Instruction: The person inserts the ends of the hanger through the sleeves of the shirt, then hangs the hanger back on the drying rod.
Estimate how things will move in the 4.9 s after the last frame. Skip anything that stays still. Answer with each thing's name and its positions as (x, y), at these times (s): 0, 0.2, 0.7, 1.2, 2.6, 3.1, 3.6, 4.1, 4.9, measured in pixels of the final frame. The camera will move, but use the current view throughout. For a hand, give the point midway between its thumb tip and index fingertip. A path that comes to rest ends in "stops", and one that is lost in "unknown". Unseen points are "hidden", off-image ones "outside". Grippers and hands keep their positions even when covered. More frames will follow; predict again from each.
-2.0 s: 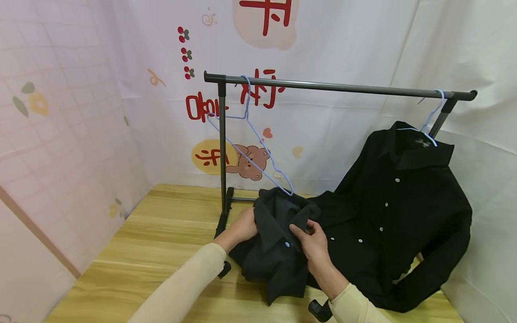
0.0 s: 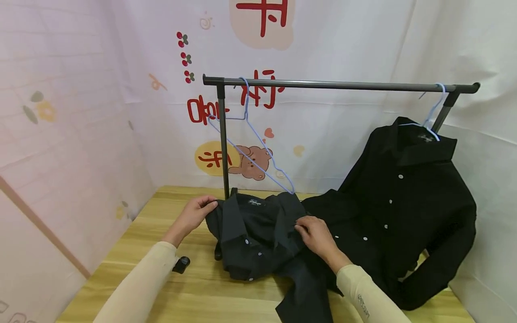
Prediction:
dark grey button-up shirt: (265, 244) (265, 245) (263, 252) (261, 254) (270, 254) stops
light blue wire hanger: (248, 140) (248, 140) (248, 140) (248, 140) (248, 140) (248, 140) (248, 140) (248, 140) (267, 125)
left hand: (217, 203) (215, 201) (224, 218) (236, 232) (235, 233) (228, 235) (243, 231) (250, 233) (251, 229)
right hand: (298, 226) (314, 208) (303, 218) (289, 235) (295, 239) (296, 238) (301, 206) (276, 163) (290, 158)

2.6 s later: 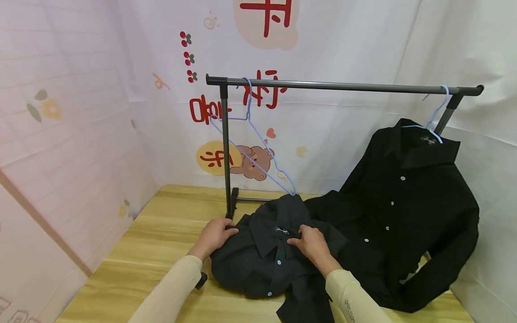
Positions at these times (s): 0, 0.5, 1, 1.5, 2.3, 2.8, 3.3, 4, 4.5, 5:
light blue wire hanger: (250, 140) (250, 140) (250, 140) (250, 140) (269, 125) (303, 178) (321, 215) (294, 222) (276, 226) (278, 229)
left hand: (236, 233) (229, 235) (244, 231) (252, 233) (252, 229) (254, 230) (247, 223) (254, 225) (263, 218) (266, 225)
right hand: (296, 240) (297, 238) (302, 206) (278, 164) (293, 159) (342, 207) (373, 230) (341, 229) (318, 230) (298, 219)

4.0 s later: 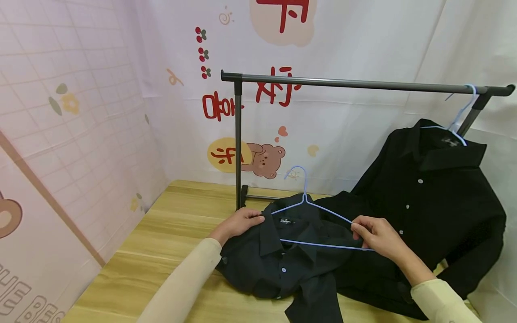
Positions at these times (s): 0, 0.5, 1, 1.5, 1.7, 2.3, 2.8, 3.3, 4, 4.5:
light blue wire hanger: (305, 223) (287, 225) (287, 229) (289, 236) (290, 233) (290, 235) (286, 223) (288, 233) (292, 236) (301, 230)
left hand: (264, 223) (274, 217) (276, 224) (280, 228) (280, 223) (279, 226) (275, 215) (276, 228) (235, 236) (221, 229)
right hand: (354, 232) (330, 231) (309, 219) (285, 229) (287, 225) (289, 228) (286, 219) (288, 230) (295, 233) (307, 223)

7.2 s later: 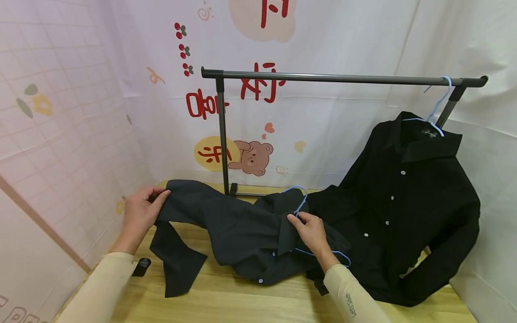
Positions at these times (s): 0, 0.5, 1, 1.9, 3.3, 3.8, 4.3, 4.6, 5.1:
left hand: (170, 198) (163, 230) (160, 239) (146, 220) (201, 229) unknown

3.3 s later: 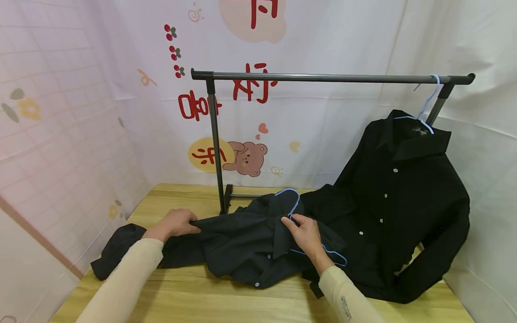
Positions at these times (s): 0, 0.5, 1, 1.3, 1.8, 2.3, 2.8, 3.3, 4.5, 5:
light blue wire hanger: (290, 231) (290, 231) (290, 231) (289, 231) (292, 224) (290, 222) (285, 219) (288, 213) (273, 217) (261, 213)
right hand: (291, 226) (291, 225) (291, 226) (290, 227) (290, 215) (287, 207) (295, 212) (301, 208) (283, 210) (296, 212)

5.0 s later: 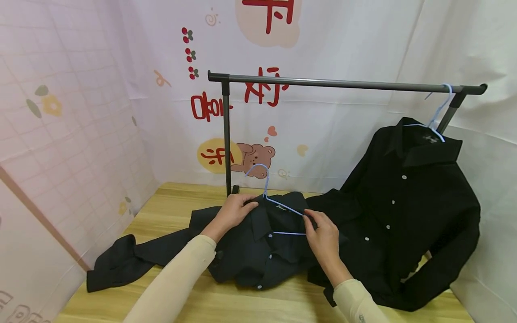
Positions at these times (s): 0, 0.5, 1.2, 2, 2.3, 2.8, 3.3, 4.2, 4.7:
light blue wire hanger: (270, 214) (269, 209) (264, 205) (253, 209) (250, 210) (249, 210) (248, 212) (257, 208) (266, 214)
left hand: (260, 202) (259, 198) (253, 197) (241, 201) (239, 200) (237, 200) (240, 204) (252, 197) (261, 202)
right hand: (305, 215) (302, 233) (304, 224) (318, 219) (315, 218) (316, 216) (319, 215) (315, 208) (292, 215)

